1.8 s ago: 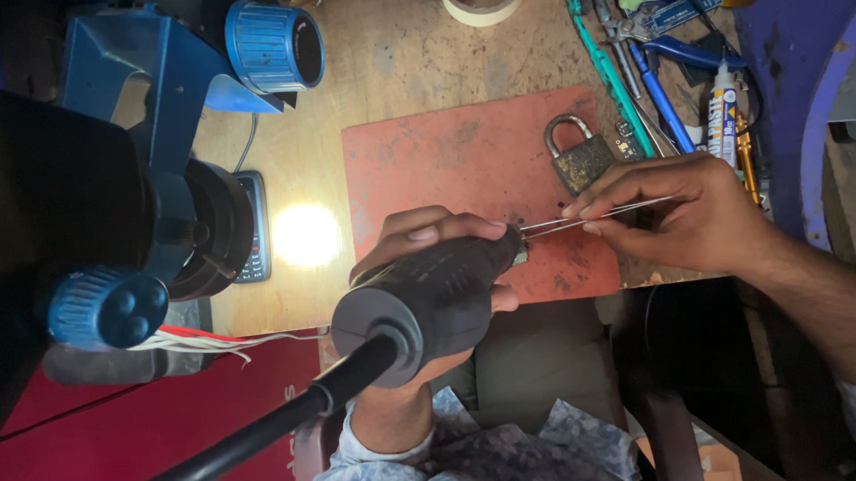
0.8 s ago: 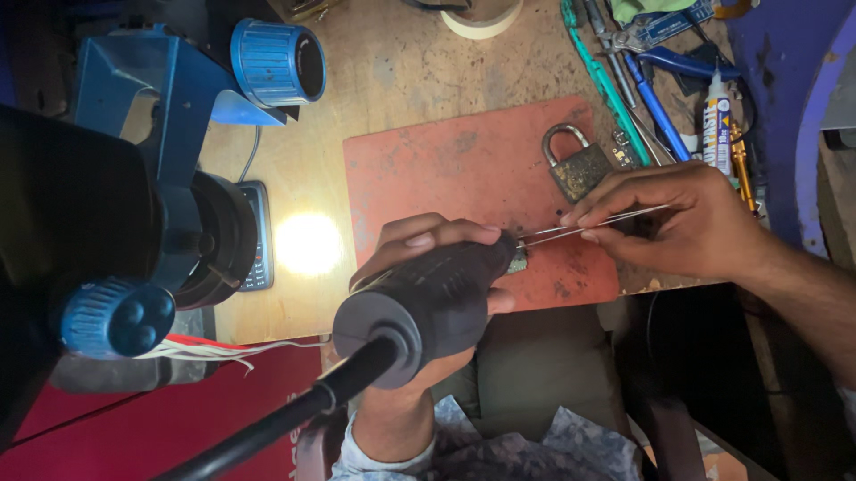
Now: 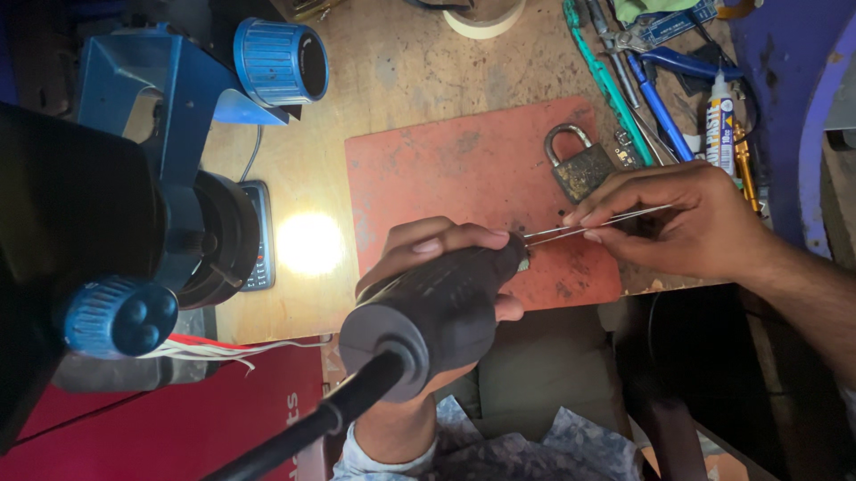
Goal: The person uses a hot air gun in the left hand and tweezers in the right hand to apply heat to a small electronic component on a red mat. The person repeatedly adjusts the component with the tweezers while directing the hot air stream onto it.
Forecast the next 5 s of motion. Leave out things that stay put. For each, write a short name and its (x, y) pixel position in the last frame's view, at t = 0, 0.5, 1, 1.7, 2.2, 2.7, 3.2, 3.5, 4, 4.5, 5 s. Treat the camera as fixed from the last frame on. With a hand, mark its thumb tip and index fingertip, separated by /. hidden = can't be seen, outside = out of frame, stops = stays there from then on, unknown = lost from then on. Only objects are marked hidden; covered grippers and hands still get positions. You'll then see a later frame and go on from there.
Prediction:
black hot air gun: (429, 310) (422, 318) (430, 316) (422, 316) (421, 318) (418, 321) (416, 321) (418, 320) (428, 312) (421, 317) (409, 319)
left hand: (527, 312)/(442, 237) (524, 313)/(432, 251) (528, 315)/(438, 247) (525, 312)/(436, 245) (521, 314)/(431, 250) (519, 315)/(430, 252) (517, 314)/(428, 251) (518, 313)/(428, 249) (522, 310)/(439, 246) (520, 314)/(436, 249) (512, 322)/(421, 245)

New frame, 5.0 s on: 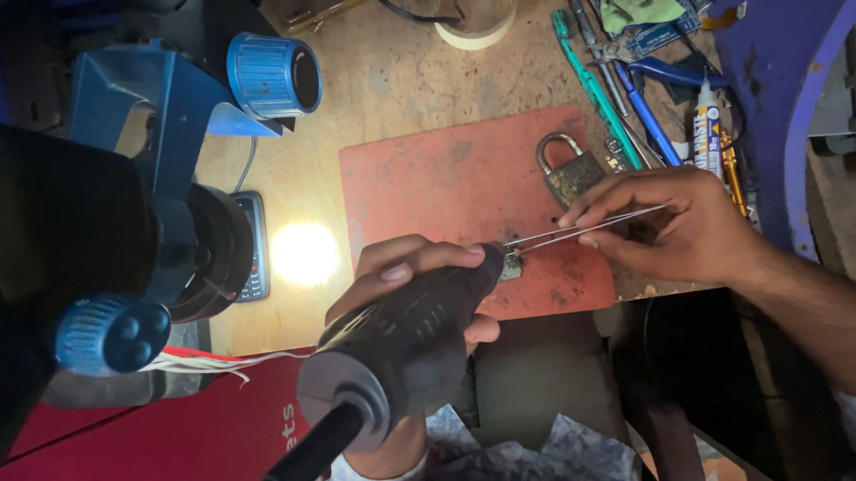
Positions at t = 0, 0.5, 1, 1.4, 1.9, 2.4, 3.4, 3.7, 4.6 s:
black hot air gun: (397, 339) (381, 357) (371, 368) (381, 363) (392, 351) (397, 348) (399, 348) (402, 346) (406, 344)
metal tweezers: (587, 227) (596, 215) (554, 250) stops
left hand: (501, 339)/(407, 266) (485, 339)/(393, 274) (480, 352)/(383, 290) (483, 362)/(387, 290) (492, 347)/(393, 281) (496, 340)/(396, 275) (497, 334)/(394, 272) (500, 333)/(397, 274) (503, 335)/(400, 266)
right hand: (593, 241)/(586, 227) (606, 235)/(600, 211) (571, 260)/(566, 245) (570, 263)/(561, 247) stops

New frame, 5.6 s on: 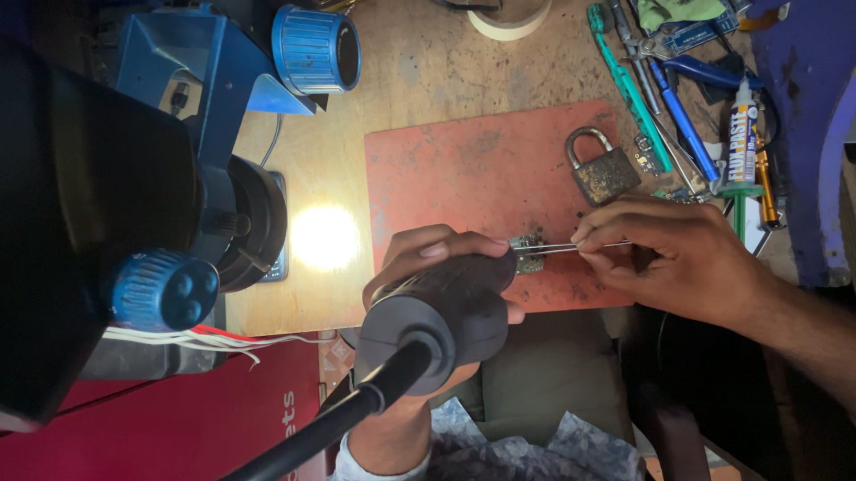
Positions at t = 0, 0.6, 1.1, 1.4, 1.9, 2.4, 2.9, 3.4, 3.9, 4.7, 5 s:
black hot air gun: (441, 314) (438, 315) (433, 315) (432, 316) (434, 315) (434, 317) (425, 317) stops
left hand: (526, 331)/(447, 249) (520, 331)/(441, 253) (519, 321)/(440, 250) (521, 316)/(444, 245) (524, 321)/(442, 251) (523, 322)/(444, 252) (518, 318)/(434, 249) (519, 322)/(433, 250) (523, 320)/(431, 255) (522, 316)/(432, 250) (520, 316)/(430, 248)

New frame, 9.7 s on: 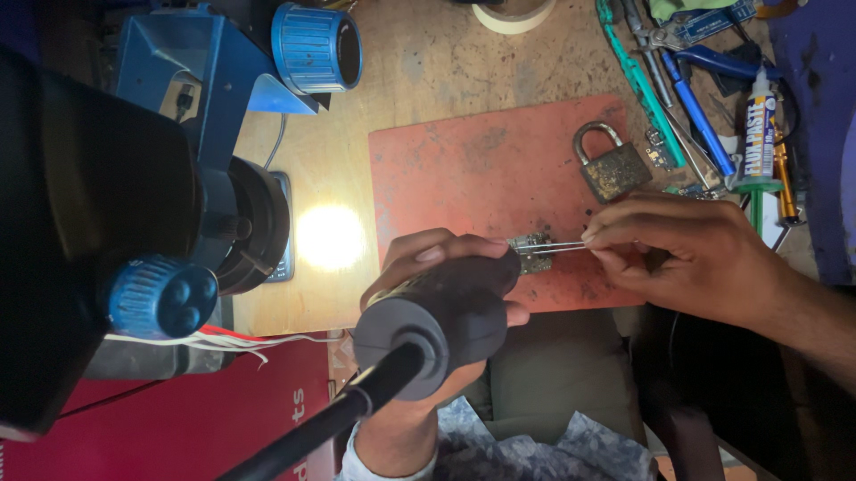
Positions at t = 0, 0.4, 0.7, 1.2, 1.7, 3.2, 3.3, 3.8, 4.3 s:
black hot air gun: (439, 315) (427, 315) (433, 315) (432, 316) (428, 316) (424, 315) (422, 316) (420, 313) (422, 302)
left hand: (526, 326)/(445, 252) (521, 310)/(425, 245) (526, 317)/(436, 253) (527, 314)/(437, 252) (525, 314)/(432, 252) (524, 305)/(428, 239) (522, 309)/(455, 255) (515, 300)/(421, 240) (506, 295)/(469, 279)

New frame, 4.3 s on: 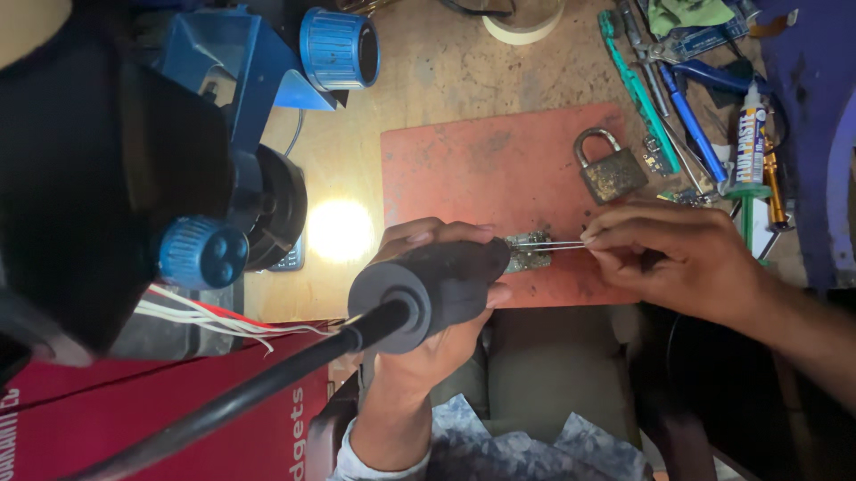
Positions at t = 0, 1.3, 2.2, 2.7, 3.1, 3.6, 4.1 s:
metal tweezers: (576, 244) (578, 243) (577, 243) (577, 241) (585, 232) (625, 198) (611, 220)
left hand: (509, 284)/(475, 265) (521, 289)/(509, 280) (510, 285)/(441, 226) (510, 285)/(438, 227) (503, 291)/(426, 234) (499, 288)/(494, 291) (498, 286)/(486, 281)
right hand: (603, 252)/(598, 237) (599, 252)/(591, 234) (600, 252)/(591, 234) (603, 252)/(594, 234) (610, 248)/(603, 225) (657, 206)/(652, 202) (629, 235)/(631, 215)

